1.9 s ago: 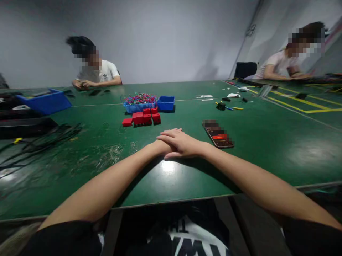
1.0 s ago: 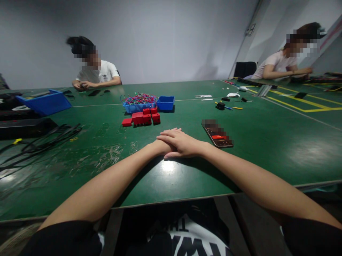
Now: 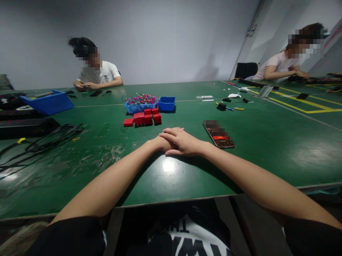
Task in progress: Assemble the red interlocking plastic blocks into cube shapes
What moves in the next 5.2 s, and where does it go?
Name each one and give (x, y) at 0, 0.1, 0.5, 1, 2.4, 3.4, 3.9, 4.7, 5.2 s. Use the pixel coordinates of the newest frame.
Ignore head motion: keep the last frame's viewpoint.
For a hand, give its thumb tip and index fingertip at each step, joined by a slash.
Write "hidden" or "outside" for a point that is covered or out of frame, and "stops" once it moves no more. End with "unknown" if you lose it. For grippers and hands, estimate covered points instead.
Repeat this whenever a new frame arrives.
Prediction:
red interlocking plastic block: (157, 117) (157, 117) (157, 117) (157, 117) (157, 116) (170, 125) (168, 124) (178, 126) (176, 129)
left hand: (178, 152)/(187, 137) (177, 151)/(188, 139) (178, 151)/(186, 136) (178, 151)/(187, 138) (163, 126)/(163, 118) (178, 137)/(179, 134) (174, 131)/(168, 127) (183, 139)/(179, 134) (184, 140)/(183, 133)
right hand: (166, 155)/(159, 136) (166, 155)/(159, 135) (166, 155)/(159, 136) (166, 154)/(159, 136) (168, 151)/(165, 139) (181, 135)/(181, 132) (180, 137)/(180, 134) (182, 129)/(180, 130) (176, 126)/(179, 129)

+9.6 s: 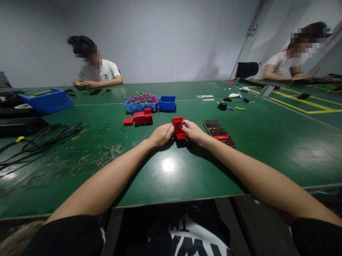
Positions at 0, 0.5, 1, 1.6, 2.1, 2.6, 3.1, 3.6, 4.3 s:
left hand: (174, 127)/(175, 132) (175, 127)/(176, 131) (175, 127)/(175, 132) (175, 127)/(175, 132) (174, 127)/(175, 132) (177, 128)/(176, 129) (181, 134)/(175, 128) (181, 137)/(173, 111) (179, 137)/(173, 114)
right hand: (178, 127)/(178, 126) (179, 127)/(177, 126) (177, 127)/(177, 126) (177, 129)/(177, 126) (178, 130)/(178, 126) (178, 130)/(179, 125) (178, 122)/(180, 120) (177, 123)/(178, 119) (173, 134)/(172, 126)

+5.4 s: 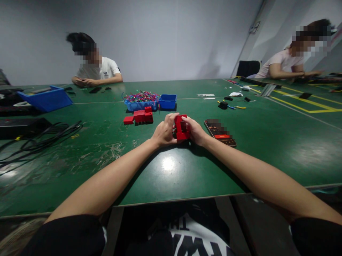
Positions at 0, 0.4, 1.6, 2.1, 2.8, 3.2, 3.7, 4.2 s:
left hand: (182, 139)/(180, 114) (182, 141)/(180, 112) (177, 135)/(177, 113) (182, 136)/(175, 111) (178, 136)/(176, 112) (175, 136)/(177, 128) (175, 136)/(177, 128) (174, 134)/(178, 125)
right hand: (180, 117)/(178, 120) (185, 113)/(175, 121) (174, 125)/(176, 128) (181, 114)/(177, 125) (175, 133)/(173, 127) (172, 140)/(172, 137) (173, 141)/(173, 140) (171, 136)/(172, 130)

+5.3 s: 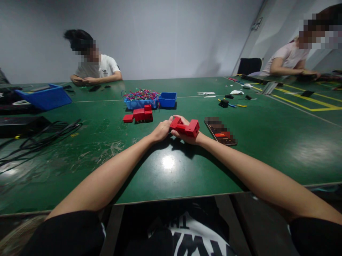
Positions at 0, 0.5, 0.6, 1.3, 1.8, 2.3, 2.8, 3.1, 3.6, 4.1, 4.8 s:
red interlocking plastic block: (184, 128) (185, 129) (186, 128) (171, 126) (178, 125) (183, 132) (185, 135) (184, 134) (172, 123) (176, 121) (176, 126)
left hand: (176, 118)/(176, 129) (176, 115)/(182, 125) (179, 118)/(181, 128) (171, 109)/(172, 118) (185, 131)/(178, 122) (182, 137)/(184, 126) (183, 139)/(186, 129) (184, 138)/(185, 128) (170, 119)/(168, 118) (174, 120)/(173, 122) (180, 123)/(175, 124)
right hand: (170, 133)/(172, 117) (170, 132)/(171, 127) (171, 129)/(171, 128) (170, 138)/(168, 130) (174, 138)/(171, 133) (178, 136)/(176, 129) (176, 135)/(174, 127) (177, 134)/(175, 129) (177, 130)/(178, 125) (183, 122)/(180, 114) (179, 122)/(178, 112)

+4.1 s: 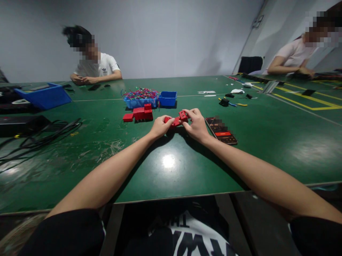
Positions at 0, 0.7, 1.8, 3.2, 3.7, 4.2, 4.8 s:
left hand: (175, 119)/(173, 121) (180, 121)/(176, 123) (177, 120)/(177, 124) (176, 121)/(177, 128) stops

